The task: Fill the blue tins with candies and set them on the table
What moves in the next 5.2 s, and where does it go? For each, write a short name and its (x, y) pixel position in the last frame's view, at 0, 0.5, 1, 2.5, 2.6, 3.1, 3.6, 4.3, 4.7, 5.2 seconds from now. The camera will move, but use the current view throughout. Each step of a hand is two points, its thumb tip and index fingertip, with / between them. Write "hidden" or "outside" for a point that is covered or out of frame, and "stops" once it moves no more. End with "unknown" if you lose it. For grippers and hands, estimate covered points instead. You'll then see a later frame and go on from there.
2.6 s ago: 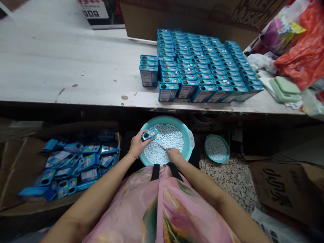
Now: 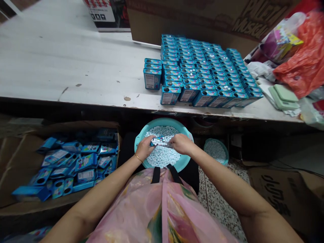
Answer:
blue candy tin: (158, 141) (154, 140) (151, 140) (142, 104) (145, 97) (150, 85) stops
blue candy tin: hidden hidden hidden hidden hidden hidden hidden (102, 148) (126, 157) (140, 142)
narrow metal scoop: (163, 144) (175, 146) (164, 154) hidden (176, 144) (172, 149) (169, 155) (170, 146) (161, 151) (166, 152)
left hand: (155, 145)/(156, 137) (154, 144)/(153, 137) (152, 144)/(150, 137) (142, 106)/(140, 97) (145, 99)/(142, 90) (92, 119)/(85, 116) (122, 148)/(119, 149) (96, 155)/(97, 147) (123, 166)/(124, 157) (141, 147)/(136, 137)
right hand: (172, 145)/(171, 148) (183, 147)/(180, 148) (173, 156)/(169, 156) unknown

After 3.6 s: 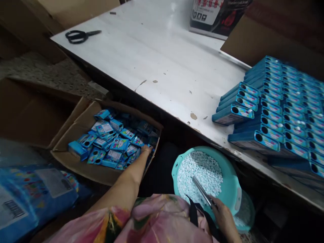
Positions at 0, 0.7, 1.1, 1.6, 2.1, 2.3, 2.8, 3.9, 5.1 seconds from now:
blue candy tin: hidden (151, 154) (171, 180) (196, 175) (200, 176) (198, 178) (203, 177) (198, 169) (197, 165)
narrow metal scoop: (202, 192) (207, 181) (195, 180) (201, 187) (219, 192) (217, 192) (228, 198) (215, 196) (196, 180)
left hand: (154, 147)/(150, 146) (146, 159)/(147, 148) (167, 191)/(167, 176) (197, 187)/(191, 165) (199, 183)/(203, 172) (196, 185)/(197, 175) (196, 182)/(204, 175) (194, 173)/(198, 164) (196, 171)/(198, 161)
right hand: (212, 203)/(207, 196) (216, 193)/(211, 184) (203, 193)/(197, 185) (211, 198)/(203, 187) (230, 210)/(222, 195) (230, 212)/(221, 196) (246, 213)/(235, 204) (226, 212)/(217, 206) (204, 193)/(198, 188)

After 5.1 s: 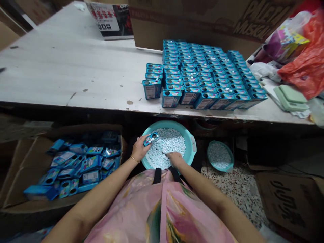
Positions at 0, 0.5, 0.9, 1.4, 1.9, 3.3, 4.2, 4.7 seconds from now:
blue candy tin: (150, 139) (152, 142) (156, 143) (156, 142) (152, 141) (157, 143) (149, 118) (152, 99)
narrow metal scoop: (163, 153) (169, 153) (167, 147) (177, 146) (163, 157) (169, 150) hidden hidden
left hand: (151, 144)/(150, 136) (152, 146)/(152, 138) (153, 148)/(156, 140) (154, 147)/(156, 138) (152, 146)/(151, 138) (153, 149)/(158, 139) (152, 122)/(143, 117) (152, 103)/(149, 101)
right hand: (171, 158)/(167, 158) (178, 157)/(173, 156) (177, 149)/(175, 153) (184, 150)/(180, 151) (170, 161)/(167, 160) (177, 154)/(175, 151) (152, 134)/(154, 117) (157, 127)/(154, 115)

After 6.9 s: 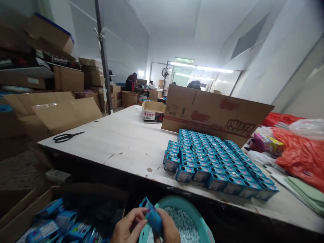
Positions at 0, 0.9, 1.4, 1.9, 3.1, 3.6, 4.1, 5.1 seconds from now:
blue candy tin: (151, 215) (148, 235) (148, 230) (153, 220) (164, 215) (161, 216) (169, 225) (162, 226)
narrow metal scoop: hidden outside (187, 226) outside (187, 235) outside (184, 232) outside
right hand: (153, 233)/(155, 212) outside (197, 240)/(191, 240) outside outside outside (196, 240)/outside outside

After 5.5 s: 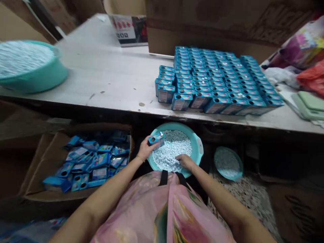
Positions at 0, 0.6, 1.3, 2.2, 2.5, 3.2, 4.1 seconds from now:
blue candy tin: (156, 140) (166, 143) (164, 141) (160, 140) (163, 143) (166, 142) (158, 139)
narrow metal scoop: (172, 159) (176, 148) (188, 144) (176, 151) (173, 146) (186, 143) (175, 155)
left hand: (158, 145)/(155, 137) (164, 146)/(165, 139) (163, 145)/(163, 138) (162, 145)/(159, 137) (163, 146)/(163, 139) (163, 147)/(164, 139) (161, 144)/(158, 136)
right hand: (181, 162)/(174, 161) (186, 149)/(182, 152) (195, 149)/(191, 146) (184, 156)/(179, 155) (182, 148)/(181, 152) (194, 149)/(191, 148) (183, 157)/(179, 156)

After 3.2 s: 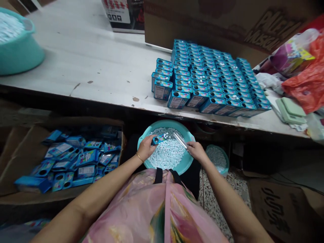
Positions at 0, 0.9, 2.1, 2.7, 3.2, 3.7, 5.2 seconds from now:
blue candy tin: (160, 139) (153, 136) (150, 110) (162, 96) stops
narrow metal scoop: (181, 140) (169, 152) (175, 146) (173, 147) (169, 156) (167, 155) (177, 142)
left hand: (157, 144)/(158, 136) (156, 141)/(153, 133) (152, 114)/(148, 105) (103, 114)/(94, 111) (90, 161)/(77, 164) unknown
right hand: (188, 147)/(185, 146) (177, 155)/(173, 153) (182, 149)/(177, 148) (181, 154)/(176, 151) (177, 160)/(172, 159) (175, 158)/(172, 156) (186, 151)/(180, 149)

